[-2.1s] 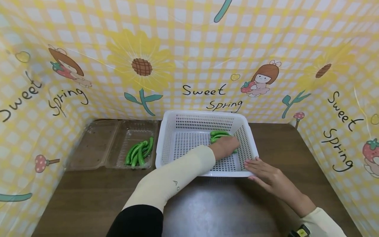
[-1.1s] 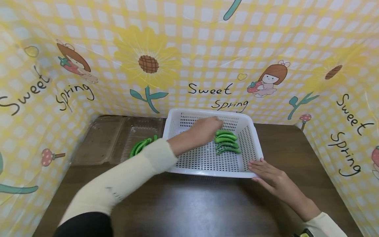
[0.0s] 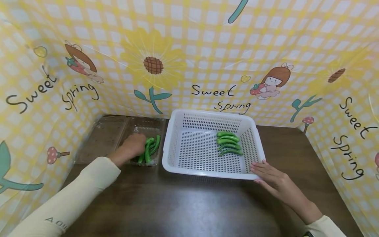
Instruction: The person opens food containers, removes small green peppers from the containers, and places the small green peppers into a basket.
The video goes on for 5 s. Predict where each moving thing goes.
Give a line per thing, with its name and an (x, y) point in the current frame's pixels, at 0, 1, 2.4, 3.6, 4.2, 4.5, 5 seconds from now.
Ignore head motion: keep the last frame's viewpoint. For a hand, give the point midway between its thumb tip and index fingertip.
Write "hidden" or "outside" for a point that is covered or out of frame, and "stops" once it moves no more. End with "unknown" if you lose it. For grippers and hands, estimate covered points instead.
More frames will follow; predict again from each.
small green pepper: hidden (147, 121) (214, 124) (194, 132) (202, 130) stops
left hand: (138, 148) (137, 127) (203, 122) (203, 132) (184, 129) (144, 134) (139, 143)

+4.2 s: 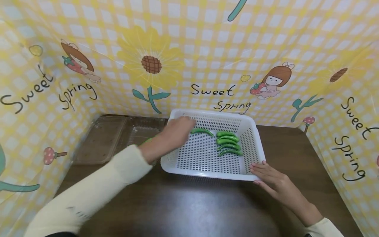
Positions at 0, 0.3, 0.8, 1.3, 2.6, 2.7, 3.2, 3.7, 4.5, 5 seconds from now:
small green pepper: (143, 146) (143, 146) (148, 140) (147, 127) (211, 133) (212, 134) (213, 136) (209, 136) (202, 135) (202, 135)
left hand: (183, 129) (142, 134) (137, 143) (138, 129) (204, 127) (206, 129) (203, 134) (204, 137) (152, 123) (143, 149)

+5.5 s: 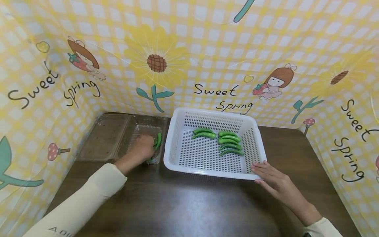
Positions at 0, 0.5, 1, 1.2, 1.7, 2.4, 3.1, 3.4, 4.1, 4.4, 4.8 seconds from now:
small green pepper: (149, 160) (155, 134) (176, 114) (195, 113) (217, 129) hidden hidden (207, 139) stops
small green pepper: (147, 151) (147, 151) (147, 151) (147, 151) (147, 151) (147, 151) (147, 151) (147, 151) (147, 151) (153, 145) (153, 138)
left hand: (145, 149) (143, 140) (163, 118) (181, 115) (206, 128) (206, 136) (205, 137) (203, 131) (142, 145) (141, 149) (139, 142)

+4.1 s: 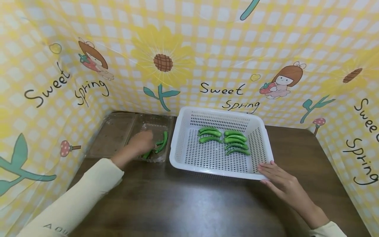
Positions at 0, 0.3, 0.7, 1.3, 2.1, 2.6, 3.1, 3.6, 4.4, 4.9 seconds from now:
small green pepper: (147, 154) (159, 143) (158, 137) (181, 112) (222, 133) hidden hidden hidden (211, 143) (211, 143)
left hand: (148, 143) (148, 147) (145, 141) (169, 115) (210, 132) (213, 139) (214, 143) (214, 140) (154, 134) (156, 142)

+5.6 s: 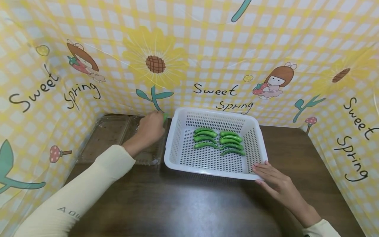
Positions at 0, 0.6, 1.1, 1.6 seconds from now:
small green pepper: (165, 117) (205, 124) hidden hidden
left hand: (156, 125) (192, 131) (207, 143) (211, 150)

